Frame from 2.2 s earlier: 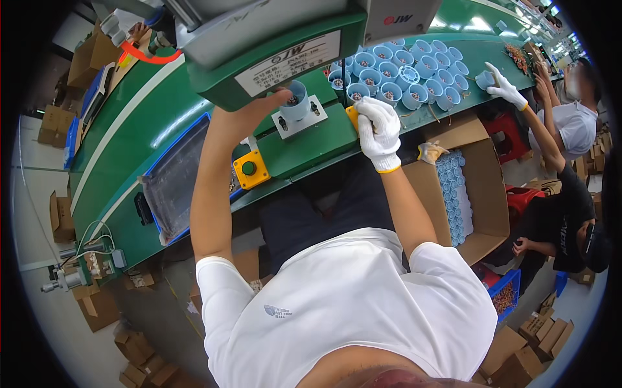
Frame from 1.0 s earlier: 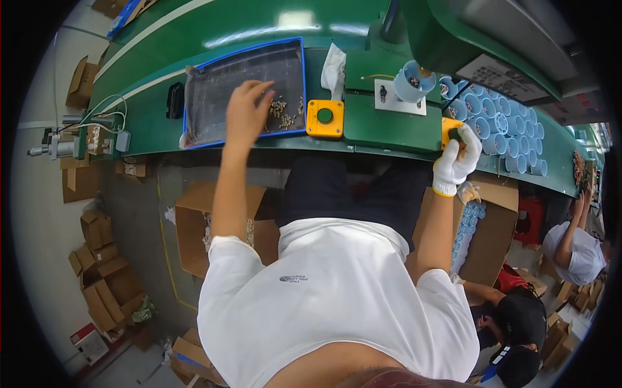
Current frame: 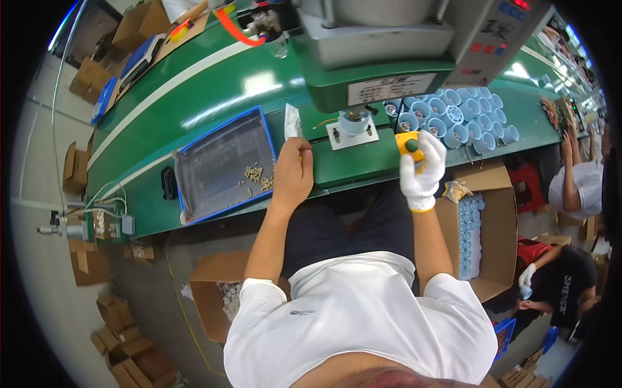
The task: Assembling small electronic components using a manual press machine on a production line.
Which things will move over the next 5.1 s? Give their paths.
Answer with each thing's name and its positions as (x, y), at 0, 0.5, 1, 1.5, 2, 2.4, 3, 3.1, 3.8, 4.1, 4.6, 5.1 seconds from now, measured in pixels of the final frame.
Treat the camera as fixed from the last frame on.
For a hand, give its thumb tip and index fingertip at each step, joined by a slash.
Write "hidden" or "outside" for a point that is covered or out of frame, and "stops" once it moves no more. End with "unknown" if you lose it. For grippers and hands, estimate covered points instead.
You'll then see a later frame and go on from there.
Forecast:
light blue plastic cup housing: (354, 121) (381, 117) hidden hidden hidden hidden hidden hidden hidden hidden hidden hidden
light blue plastic cup housing: hidden hidden hidden hidden (356, 126) (350, 120) (350, 123) (355, 114) (228, 84) (228, 84) (216, 62) (356, 204)
left hand: (306, 151)/(308, 147) (303, 153)/(304, 150) (302, 153)/(303, 151) (302, 153)/(303, 153) (302, 150)/(303, 148) (301, 151)/(302, 150) (296, 163)/(299, 159) (297, 168)/(300, 163) (309, 168)/(307, 162) (318, 169)/(314, 162) (321, 172)/(318, 164) (306, 166)/(304, 160)
right hand: (406, 153)/(421, 137) (371, 115)/(388, 102) (397, 59)/(402, 58) (435, 64)/(437, 59) (348, 138)/(375, 116) (343, 130)/(365, 104) (349, 137)/(369, 100) (338, 125)/(354, 97) (272, 130)/(274, 124) (223, 79)/(226, 61) (216, 65)/(221, 60) (346, 216)/(341, 172)

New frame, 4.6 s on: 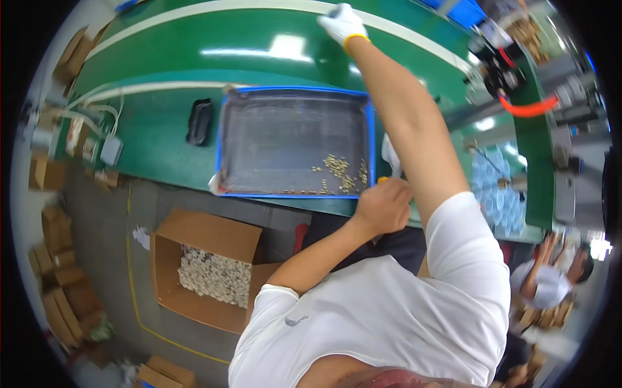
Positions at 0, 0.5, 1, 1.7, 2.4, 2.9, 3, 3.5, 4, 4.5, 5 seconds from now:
light blue plastic cup housing: (335, 13) (445, 254) (469, 255) (471, 234) (462, 242) (462, 242) (469, 232) (487, 192) (484, 191) (478, 184) (469, 185)
left hand: (406, 203)/(409, 195) (392, 188)/(396, 182) (272, 227)/(272, 229) (320, 209)/(313, 196) (308, 171)/(305, 163) (300, 174)/(296, 169) (293, 173)/(290, 168) (292, 165)/(289, 161) (382, 203)/(384, 200) (383, 200)/(387, 198) (378, 200)/(382, 199)
right hand: (325, 14)/(331, 12) (440, 264)/(446, 223) (475, 264)/(473, 232) (476, 248)/(480, 209) (467, 251)/(471, 221) (462, 251)/(472, 223) (462, 240)/(481, 216) (467, 185)/(494, 173) (466, 187)/(486, 176) (463, 182)/(478, 169) (452, 183)/(475, 167)

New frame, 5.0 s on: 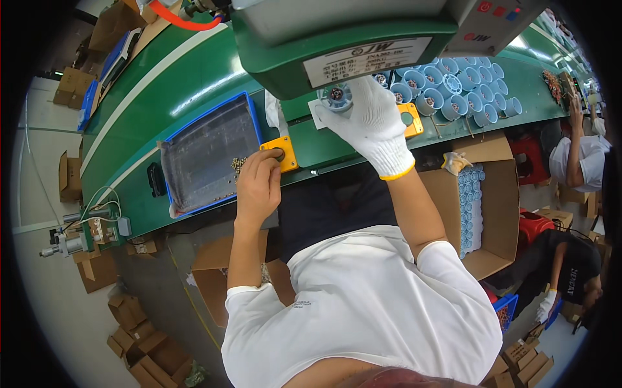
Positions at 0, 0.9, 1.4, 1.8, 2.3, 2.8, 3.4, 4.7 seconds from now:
left hand: (276, 166)/(276, 164) (276, 164)/(276, 162) (278, 163)/(277, 160) (277, 164)/(276, 162) (258, 161)/(256, 153) (257, 124)/(256, 119) (284, 120)/(279, 115) (313, 103)/(307, 91)
right hand: (324, 108)/(338, 74) (325, 114)/(332, 88) (324, 118)/(335, 98) (320, 110)/(336, 88) (380, 122)/(389, 118) (460, 276)/(480, 275) (443, 288)/(452, 288) (402, 127)/(405, 111)

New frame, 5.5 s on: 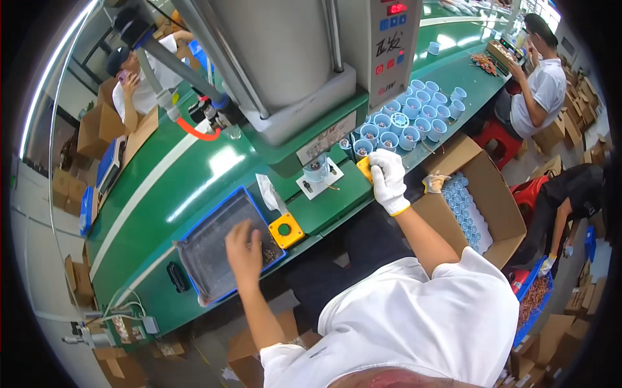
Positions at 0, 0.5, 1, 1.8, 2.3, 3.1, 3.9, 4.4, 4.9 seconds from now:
light blue plastic cup housing: (369, 134) (369, 134) (369, 134) (369, 134) (369, 134) (369, 135) (331, 164) (315, 166) (308, 167)
left hand: (256, 233)/(248, 222) (245, 237)/(240, 229) (252, 267)/(249, 261) (228, 274)/(228, 280) (243, 239)/(244, 243) (249, 244)/(249, 248) (251, 243)/(251, 249) (252, 243)/(251, 248) (284, 235)/(284, 234)
right hand: (375, 168)/(373, 162) (384, 162)/(380, 155) (379, 151)/(380, 125) (380, 94)/(382, 79) (343, 82)/(346, 80) (366, 126)/(367, 123) (327, 179)/(336, 145) (305, 179)/(311, 148) (298, 181)/(305, 148)

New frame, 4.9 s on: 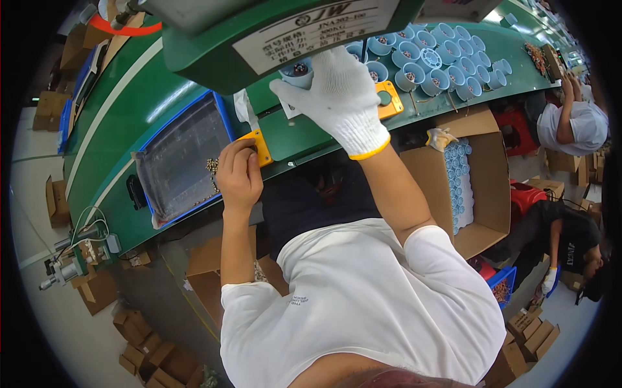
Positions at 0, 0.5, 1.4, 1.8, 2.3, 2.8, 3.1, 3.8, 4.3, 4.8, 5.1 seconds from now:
light blue plastic cup housing: (297, 72) (305, 86) (305, 86) (305, 86) (305, 86) (305, 86) (305, 86) (305, 86) (305, 86) (305, 86) (302, 67)
left hand: (251, 152)/(252, 150) (246, 155)/(246, 150) (255, 126)/(253, 121) (263, 126)/(259, 124) (296, 64)/(289, 58) (310, 73)/(298, 40) (268, 147)/(262, 140) (231, 154)/(227, 145) (222, 165)/(217, 164) (216, 159)/(212, 159) (215, 159)/(210, 160)
right hand: (281, 88)/(300, 47) (382, 103)/(385, 98) (382, 102)/(385, 87) (384, 101)/(387, 92) (383, 98)/(384, 87) (388, 98)/(385, 86) (385, 104)/(384, 92) (384, 102)/(386, 90) (386, 100)/(385, 89) (366, 99)/(376, 75) (278, 86)/(296, 36)

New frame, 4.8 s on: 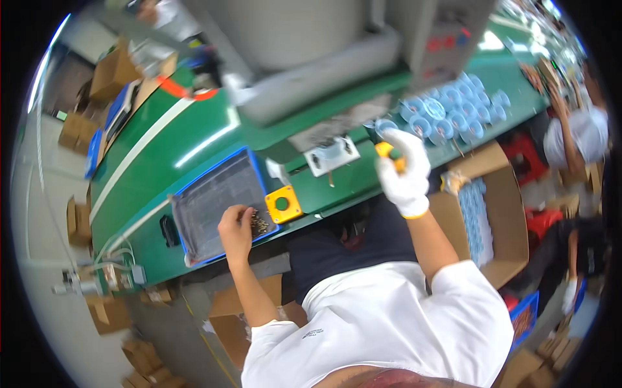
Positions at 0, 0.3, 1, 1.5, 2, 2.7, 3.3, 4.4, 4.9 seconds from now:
light blue plastic cup housing: (329, 150) (325, 135) hidden hidden hidden hidden hidden hidden hidden
light blue plastic cup housing: hidden hidden hidden hidden (507, 82) (328, 144) (315, 137) (329, 152) (329, 152)
left hand: (249, 210)/(245, 210) (248, 211)/(243, 211) (247, 215)/(241, 215) (243, 219)/(238, 220) (248, 214)/(242, 213) (248, 210)/(243, 208) (250, 210)/(245, 209) (289, 188)/(284, 190) (284, 191)/(280, 193)
right hand: (380, 158)/(387, 136) (306, 151)/(318, 107) (421, 68)/(426, 69) (414, 46)/(415, 46) (508, 76)/(507, 78) (318, 161)/(330, 122) (316, 150)/(319, 118) (399, 148)/(397, 145) (398, 149)/(396, 144)

